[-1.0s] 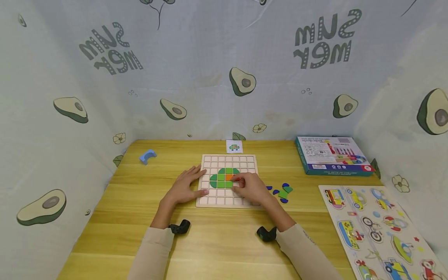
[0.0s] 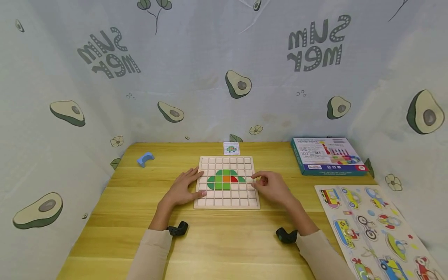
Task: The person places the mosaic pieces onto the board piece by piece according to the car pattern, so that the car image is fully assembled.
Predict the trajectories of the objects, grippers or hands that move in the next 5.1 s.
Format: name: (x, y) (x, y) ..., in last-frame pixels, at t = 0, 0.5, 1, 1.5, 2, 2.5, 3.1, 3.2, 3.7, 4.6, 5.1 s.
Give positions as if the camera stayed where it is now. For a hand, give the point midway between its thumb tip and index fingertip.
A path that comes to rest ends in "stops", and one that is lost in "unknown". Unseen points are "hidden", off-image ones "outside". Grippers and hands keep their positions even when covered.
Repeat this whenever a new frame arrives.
light green square tile: (279, 195) (279, 195) (279, 195) (273, 187) (274, 187) (275, 184) (266, 182) (265, 182) (256, 183) (238, 185) (235, 186)
right hand: (261, 183) (280, 182) (287, 188) (282, 183) (283, 189) (285, 187) (277, 184) (275, 184) (266, 185) (247, 188) (244, 188)

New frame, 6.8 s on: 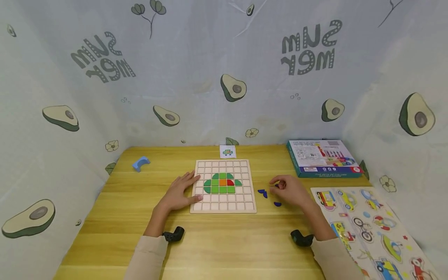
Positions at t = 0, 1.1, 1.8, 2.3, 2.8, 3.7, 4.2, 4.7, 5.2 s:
dark green quarter-circle tile: hidden (276, 190) (273, 191) (271, 190) (266, 186) (244, 188) (240, 188) stops
right hand: (279, 188) (288, 193) (283, 192) (279, 193) (275, 189) (252, 190) (248, 191) (247, 191) (256, 188)

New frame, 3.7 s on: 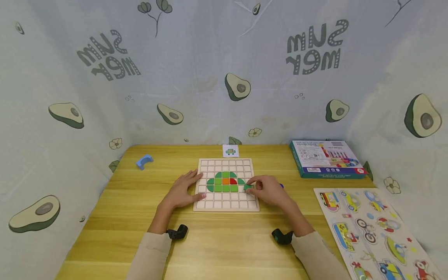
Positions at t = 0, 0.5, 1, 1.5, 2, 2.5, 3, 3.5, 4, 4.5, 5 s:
blue semicircle tile: (282, 185) (282, 185) (282, 185) (282, 185) (281, 185) (280, 184) (279, 185) (264, 183) (240, 185) (224, 192) (218, 194)
right hand: (255, 190) (251, 190) (250, 190) (259, 188) (278, 185) (289, 186) (288, 187) (272, 185) (247, 189) (231, 195) (224, 196)

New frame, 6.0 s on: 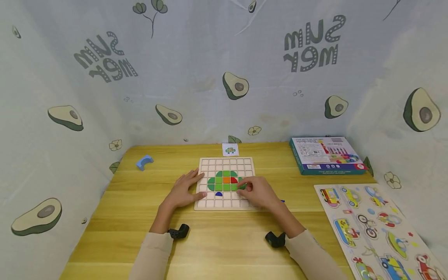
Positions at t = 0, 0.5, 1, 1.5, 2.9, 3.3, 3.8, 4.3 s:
blue semicircle tile: (268, 191) (268, 191) (269, 190) (270, 189) (232, 189) (222, 194) (219, 195) (218, 196)
right hand: (245, 192) (266, 190) (276, 192) (279, 192) (240, 193) (229, 197) stops

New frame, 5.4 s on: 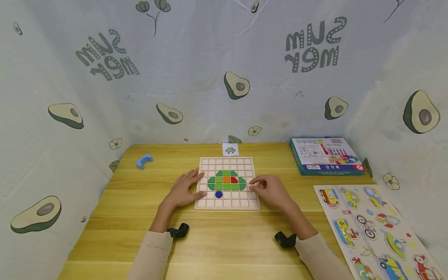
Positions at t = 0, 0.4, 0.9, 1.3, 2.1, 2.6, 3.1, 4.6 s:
blue semicircle tile: (263, 189) (263, 189) (264, 188) (266, 189) (263, 189) (257, 185) (245, 186) (235, 193)
right hand: (259, 188) (270, 186) (273, 189) (276, 189) (274, 190) (269, 187) (256, 188) (244, 194)

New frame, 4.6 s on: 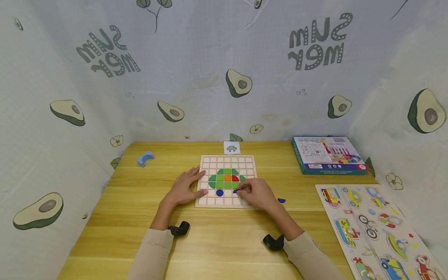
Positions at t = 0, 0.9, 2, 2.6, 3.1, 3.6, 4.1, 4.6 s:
blue semicircle tile: (281, 201) hidden (281, 199) (274, 193) (262, 188) (250, 190) (238, 192) hidden
right hand: (245, 193) (270, 188) (290, 203) (282, 196) (271, 191) (258, 194) (247, 197) unknown

